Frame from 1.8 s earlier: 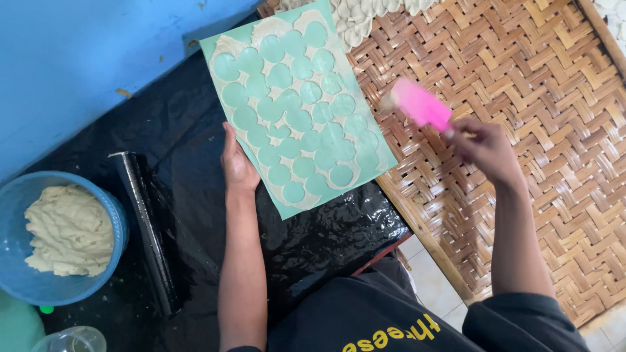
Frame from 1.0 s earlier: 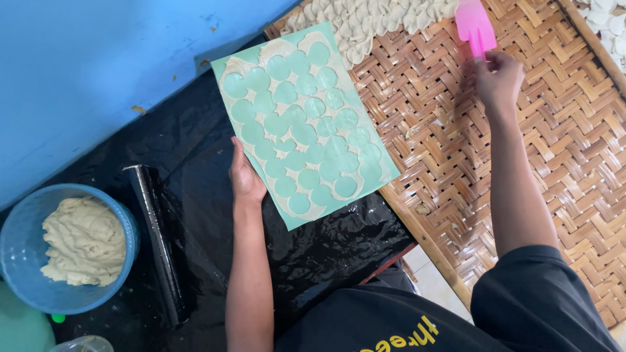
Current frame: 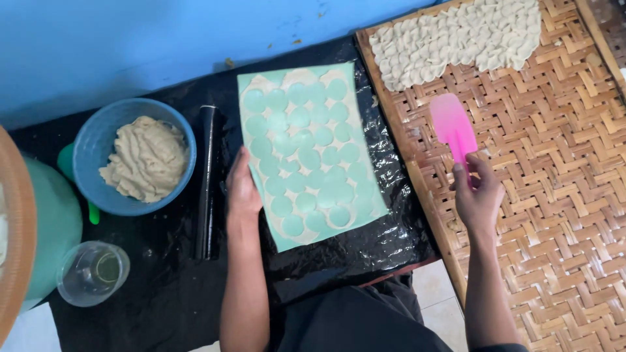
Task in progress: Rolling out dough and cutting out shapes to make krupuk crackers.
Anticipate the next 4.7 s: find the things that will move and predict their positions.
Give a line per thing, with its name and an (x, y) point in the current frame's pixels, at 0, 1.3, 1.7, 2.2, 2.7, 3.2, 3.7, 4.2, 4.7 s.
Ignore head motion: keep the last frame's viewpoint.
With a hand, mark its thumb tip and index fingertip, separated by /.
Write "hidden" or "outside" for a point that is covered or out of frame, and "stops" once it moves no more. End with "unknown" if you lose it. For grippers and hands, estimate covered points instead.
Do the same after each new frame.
green plastic sheet: (310, 154) (290, 154) stops
pink spatula: (459, 143) (363, 116) (335, 158) (355, 115) (335, 129) (324, 87) (320, 112) (273, 98) (311, 108)
leftover dough piece: (305, 152) (288, 153) (289, 149) (289, 149) (291, 149) stops
left hand: (243, 149)/(259, 136) (278, 244)/(236, 219) (274, 239)/(242, 215) stops
right hand: (458, 167)/(465, 158) (374, 136)/(375, 124) (363, 174)/(355, 156) (370, 136)/(369, 115) (362, 141)/(353, 124) (342, 96)/(337, 81) (348, 119)/(334, 107) (294, 97)/(288, 88) (336, 108)/(328, 99)

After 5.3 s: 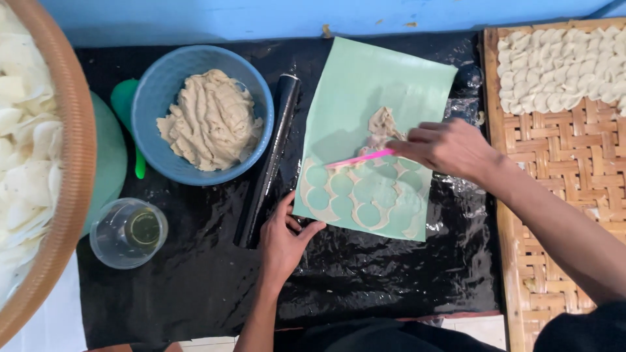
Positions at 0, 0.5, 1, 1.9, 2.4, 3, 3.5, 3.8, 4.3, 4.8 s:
green plastic sheet: (373, 139) (379, 135) (386, 131) (392, 130) (387, 132) (384, 138) (382, 138) (381, 139) stops
pink spatula: (368, 156) (433, 173) (453, 178) (451, 216) (405, 188) (445, 144) (413, 164) (408, 230) (355, 208) (405, 187)
leftover dough piece: (377, 140) (382, 138) (389, 137) (395, 140) (395, 139) (391, 142) (376, 153) (379, 153) (376, 154) (366, 156)
left hand: (324, 227)/(297, 192) (325, 223)/(300, 188) (329, 221)/(304, 188) (333, 223)/(309, 189) (332, 225)/(306, 192) (331, 227)/(305, 194) (330, 226)/(303, 193) (325, 229)/(305, 194) (308, 220)/(307, 195) (310, 215)/(309, 200)
right hand: (409, 147)/(387, 144) (455, 195)/(453, 180) (473, 201)/(474, 185) (465, 249)/(467, 226) (422, 228)/(424, 201) (457, 174)/(464, 151) (445, 202)/(435, 175) (443, 255)/(423, 229) (385, 230)/(370, 210) (435, 223)/(428, 201)

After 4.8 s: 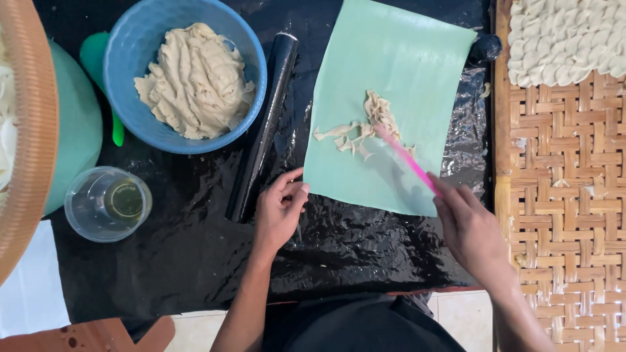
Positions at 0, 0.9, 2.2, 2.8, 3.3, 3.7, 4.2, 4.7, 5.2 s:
green plastic sheet: (383, 109) (389, 114) (402, 118) (383, 141) (396, 150) stops
pink spatula: (410, 161) (342, 161) (397, 158) (425, 155) (477, 116) (496, 120) (486, 120) stops
black rolling pin: (262, 127) (262, 127) (262, 127) (262, 127) (268, 126) (313, 149) (356, 153) (354, 184) (357, 155)
leftover dough piece: (372, 125) (381, 127) (387, 126) (376, 157) (376, 157) (376, 157) (371, 153) (374, 165) (374, 169)
left hand: (307, 187)/(306, 171) (309, 193)/(307, 175) (312, 198)/(308, 178) (311, 225)/(306, 206) (271, 178)/(244, 151) (286, 202)/(267, 169) (335, 172)/(340, 136) (332, 203)/(343, 167) (357, 154)/(341, 104)
right hand: (439, 201)/(434, 176) (366, 202)/(363, 173) (403, 222)/(414, 185) (437, 209)/(441, 181) (470, 173)/(490, 147) (483, 166)/(510, 145) (405, 136)/(410, 101) (392, 196)/(415, 157) (408, 130)/(427, 99)

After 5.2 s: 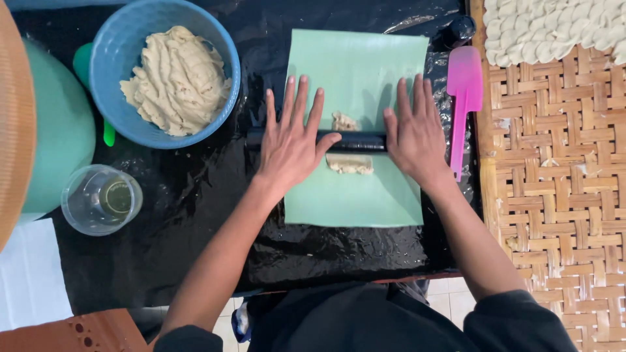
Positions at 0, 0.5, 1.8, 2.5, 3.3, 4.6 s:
black rolling pin: (344, 142) (339, 135) (339, 149) (340, 179) (345, 161) (347, 137)
leftover dough piece: (348, 149) (346, 129) (346, 127) (351, 133) (347, 132) (347, 140)
left hand: (338, 138)/(319, 90) (329, 157)/(326, 119) (321, 166)/(322, 134) (306, 201)/(328, 174) (329, 184)/(323, 142) (339, 109)/(325, 72)
right hand: (389, 111)/(406, 80) (406, 103)/(409, 84) (391, 151)/(396, 123) (396, 201)/(402, 170) (385, 168)/(403, 132) (379, 105)/(388, 69)

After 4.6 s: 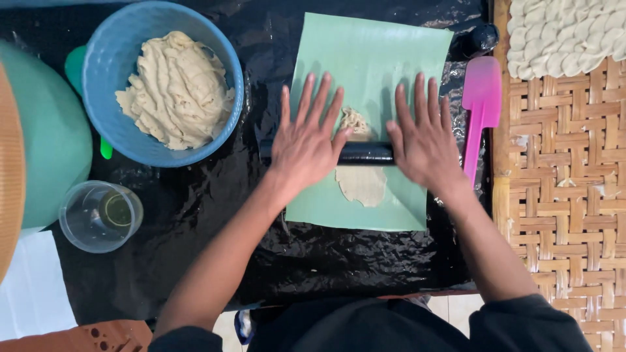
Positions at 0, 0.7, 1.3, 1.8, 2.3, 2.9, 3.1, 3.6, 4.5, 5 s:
black rolling pin: (356, 153) (357, 194) (365, 130) (368, 101) (364, 112) (358, 152) (360, 162) (357, 192) (355, 180) (361, 140)
left hand: (349, 126)/(335, 86) (322, 205)/(329, 174) (333, 147)/(338, 116) (354, 69)/(326, 24) (340, 132)/(334, 98) (342, 169)/(331, 121) (345, 184)/(331, 134) (333, 217)/(327, 180) (315, 194)/(322, 172) (342, 114)/(328, 69)
right hand: (391, 124)/(403, 84) (392, 220)/(408, 187) (398, 134)/(403, 105) (395, 58)/(408, 20) (401, 57)/(415, 27) (387, 145)/(403, 106) (390, 175)/(412, 137) (391, 220)/(399, 188) (379, 190)/(404, 153) (382, 119)/(390, 80)

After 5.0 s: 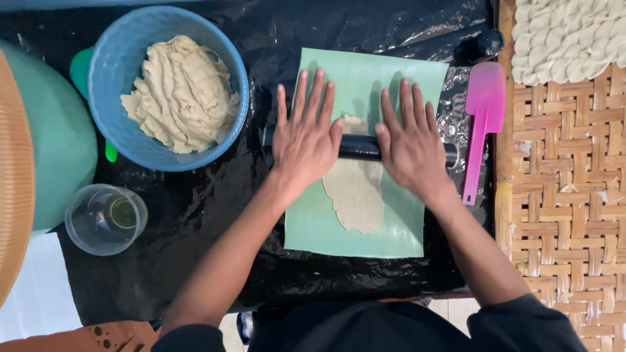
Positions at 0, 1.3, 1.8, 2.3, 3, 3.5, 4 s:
black rolling pin: (360, 148) (359, 114) (364, 90) (363, 100) (363, 99) (362, 117) (362, 162)
leftover dough piece: (354, 175) (353, 168) (355, 165) (356, 166) (354, 157) (358, 150) (359, 143)
left hand: (341, 123)/(328, 81) (329, 133)/(329, 102) (347, 68)/(332, 26) (334, 119)/(333, 85) (340, 67)/(324, 28) (340, 118)/(317, 74) (334, 196)/(326, 169)
right hand: (379, 128)/(387, 90) (387, 115)/(392, 94) (387, 58)/(397, 26) (421, 51)/(413, 59) (387, 54)/(406, 15) (387, 110)/(413, 69) (396, 203)/(405, 171)

